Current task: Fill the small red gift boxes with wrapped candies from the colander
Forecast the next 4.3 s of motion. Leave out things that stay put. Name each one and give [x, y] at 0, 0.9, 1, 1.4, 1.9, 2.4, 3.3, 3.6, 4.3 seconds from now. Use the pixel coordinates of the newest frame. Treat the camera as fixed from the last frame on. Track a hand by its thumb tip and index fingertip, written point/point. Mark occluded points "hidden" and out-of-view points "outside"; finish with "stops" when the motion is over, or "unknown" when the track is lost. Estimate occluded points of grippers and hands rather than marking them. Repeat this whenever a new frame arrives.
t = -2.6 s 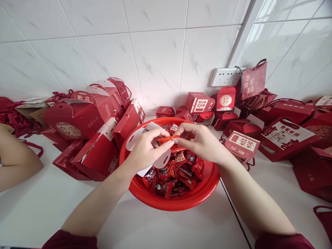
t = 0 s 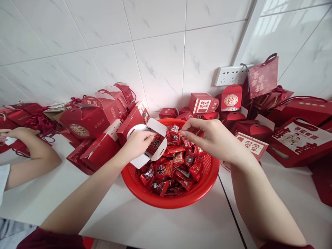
red gift box with gold emblem and cord handles: [149, 145] [145, 144] [144, 143] [163, 134] [173, 136] [172, 140] [176, 145] stops
left hand: [156, 138]/[159, 135] [134, 132]/[131, 131] [132, 132]/[129, 128] [145, 125]/[138, 135] [161, 148]/[165, 149] [165, 143]/[171, 140] [159, 141]/[167, 141] [154, 137]/[162, 143] [163, 143]/[165, 120]
right hand: [184, 133]/[185, 138] [165, 166]/[154, 155] [163, 160]/[155, 152] [189, 119]/[185, 123] [193, 126]/[191, 129] [193, 131]/[190, 134] [195, 147]/[184, 135] [192, 156]/[180, 139] [185, 140]/[178, 125]

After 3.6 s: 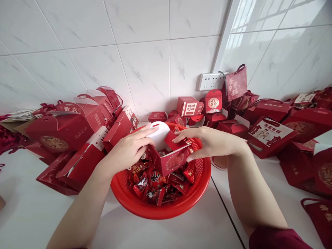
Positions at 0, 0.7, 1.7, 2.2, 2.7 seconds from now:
red gift box with gold emblem and cord handles: [170, 152] [171, 152] [158, 156] [153, 154] hidden
left hand: [147, 144]/[156, 149] [158, 150]/[158, 126] [150, 163]/[159, 143] [149, 168]/[156, 140] unknown
right hand: [188, 160]/[174, 143] [179, 144]/[171, 130] [170, 167]/[159, 144] [168, 170]/[157, 144] [178, 148]/[169, 131]

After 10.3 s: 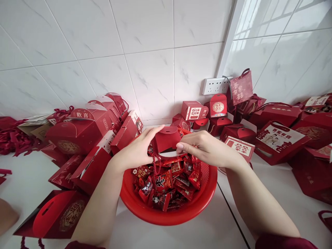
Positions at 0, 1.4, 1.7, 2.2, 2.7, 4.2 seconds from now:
red gift box with gold emblem and cord handles: [167, 142] [164, 139] [169, 143] [172, 145] [173, 143] [171, 153]
left hand: [157, 155]/[165, 125] [168, 152]/[165, 120] [167, 156]/[173, 126] [176, 163]/[183, 159] [166, 145]/[160, 128] [158, 142]/[155, 140]
right hand: [177, 147]/[181, 156] [178, 142]/[178, 144] [178, 139]/[188, 144] [187, 137]/[192, 150] [189, 135]/[200, 146] [181, 135]/[171, 132]

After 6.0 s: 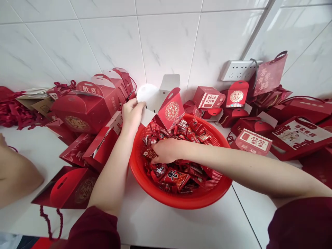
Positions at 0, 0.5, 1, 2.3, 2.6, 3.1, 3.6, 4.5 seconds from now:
red gift box with gold emblem and cord handles: hidden hidden [165, 104] [182, 135] [180, 136] [180, 135] [176, 129] [150, 104]
red and white wrapped candy: hidden hidden [163, 147] [218, 126] [174, 140] hidden hidden hidden
right hand: [152, 162]/[155, 152] [151, 147]/[148, 136] [169, 149]/[167, 152] [234, 129]/[224, 121] [183, 137]/[178, 137] unknown

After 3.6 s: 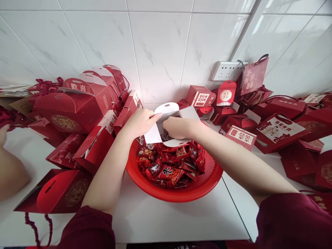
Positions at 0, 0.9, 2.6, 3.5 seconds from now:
red gift box with gold emblem and cord handles: [170, 127] [144, 103] stops
left hand: [163, 114]/[148, 124] [123, 99]/[114, 110] stops
right hand: [171, 132]/[168, 138] [158, 133]/[152, 130] unknown

